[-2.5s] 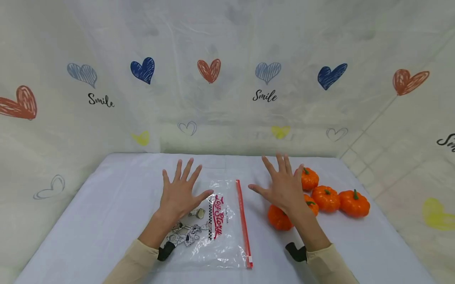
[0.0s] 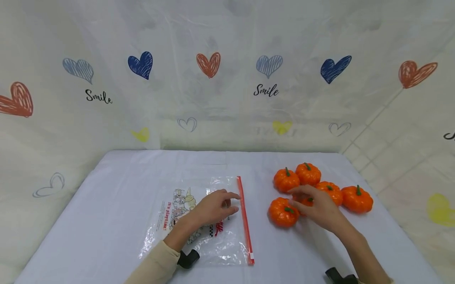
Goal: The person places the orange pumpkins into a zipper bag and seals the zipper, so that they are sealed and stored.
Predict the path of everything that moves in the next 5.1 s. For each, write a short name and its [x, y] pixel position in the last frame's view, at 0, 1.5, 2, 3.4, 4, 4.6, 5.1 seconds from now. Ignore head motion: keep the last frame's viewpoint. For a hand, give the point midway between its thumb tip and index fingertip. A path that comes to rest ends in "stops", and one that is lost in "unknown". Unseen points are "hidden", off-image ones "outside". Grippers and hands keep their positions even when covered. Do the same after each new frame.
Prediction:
clear zipper bag with red seal: [200, 219] [200, 219] [199, 218] [194, 205] stops
small orange pumpkin: [284, 212] [281, 210] [281, 208] [270, 200] [263, 191] [257, 187] [254, 186]
left hand: [245, 205] [249, 208] [246, 205] [230, 193] [226, 190] stops
right hand: [296, 199] [288, 213] [286, 211] [277, 199] [272, 191] [266, 186] [264, 186]

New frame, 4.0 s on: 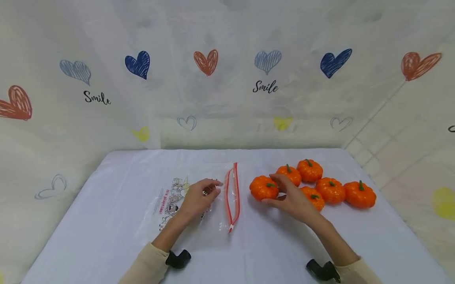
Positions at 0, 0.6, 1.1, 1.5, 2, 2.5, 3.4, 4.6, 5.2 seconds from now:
small orange pumpkin: [264, 189] [257, 185] [254, 184] [253, 182] [250, 181] [245, 181] [239, 183] [232, 188] [228, 186]
right hand: [273, 189] [266, 184] [264, 184] [264, 182] [261, 181] [257, 180] [250, 183] [245, 189] [242, 187]

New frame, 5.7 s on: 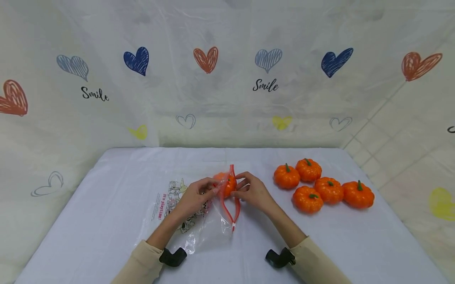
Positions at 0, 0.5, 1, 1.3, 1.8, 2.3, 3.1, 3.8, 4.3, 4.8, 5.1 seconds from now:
clear zipper bag with red seal: [191, 206] [190, 205] [190, 203] [190, 203] [190, 203] [191, 203] [191, 204] [189, 202] [189, 200] [186, 196] [185, 192]
small orange pumpkin: [225, 184] [225, 182] [225, 182] [225, 182] [225, 182] [225, 182] [225, 182] [225, 182] [222, 179] [220, 177] [218, 175]
small orange pumpkin: [287, 177] [287, 177] [287, 177] [287, 177] [287, 177] [287, 177] [287, 177] [287, 176] [284, 176] [280, 175] [269, 176]
left hand: [225, 188] [225, 188] [225, 186] [226, 187] [229, 188] [235, 188] [242, 196] [238, 198] [233, 196] [228, 195] [226, 193]
right hand: [240, 186] [255, 178] [273, 171] [282, 167] [292, 165] [298, 169] [296, 173] [294, 175] [293, 178] [287, 176] [277, 176]

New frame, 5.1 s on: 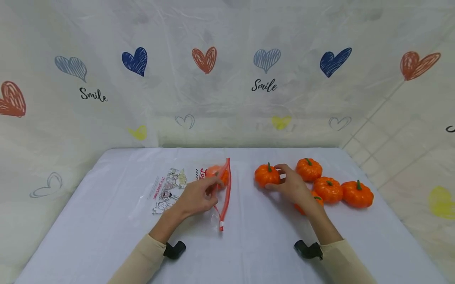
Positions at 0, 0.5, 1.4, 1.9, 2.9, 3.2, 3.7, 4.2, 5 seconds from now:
clear zipper bag with red seal: [184, 192] [182, 189] [183, 184] stops
small orange pumpkin: [267, 176] [254, 178] [239, 185] [234, 189] [229, 192] [227, 192] [226, 192] [225, 193] [223, 194]
left hand: [225, 193] [221, 182] [220, 180] stops
right hand: [276, 176] [265, 179] [250, 185] [246, 189] [241, 193] [240, 192] [239, 192] stops

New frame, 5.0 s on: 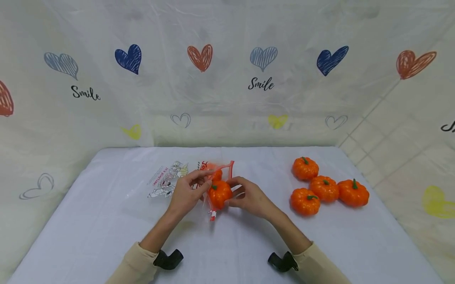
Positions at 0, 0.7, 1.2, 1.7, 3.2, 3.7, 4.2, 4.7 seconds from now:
small orange pumpkin: [219, 194] [213, 199] [209, 199] [208, 197] [204, 195] stops
right hand: [232, 193] [224, 197] [221, 199] [231, 191] [274, 180] [282, 178] [292, 179] [300, 182]

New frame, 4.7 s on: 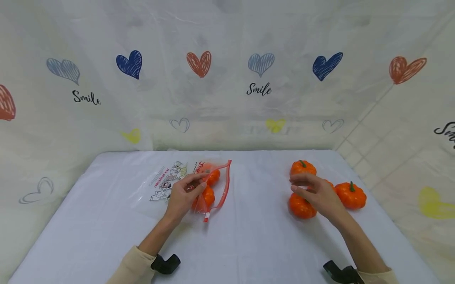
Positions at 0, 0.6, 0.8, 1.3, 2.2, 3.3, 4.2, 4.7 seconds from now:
small orange pumpkin: [302, 205] [302, 205] [302, 205] [302, 205] [301, 203] [290, 198] [283, 200] [277, 199]
right hand: [298, 184] [308, 186] [311, 186] [318, 189] [315, 196] [302, 197] [292, 200] [287, 198]

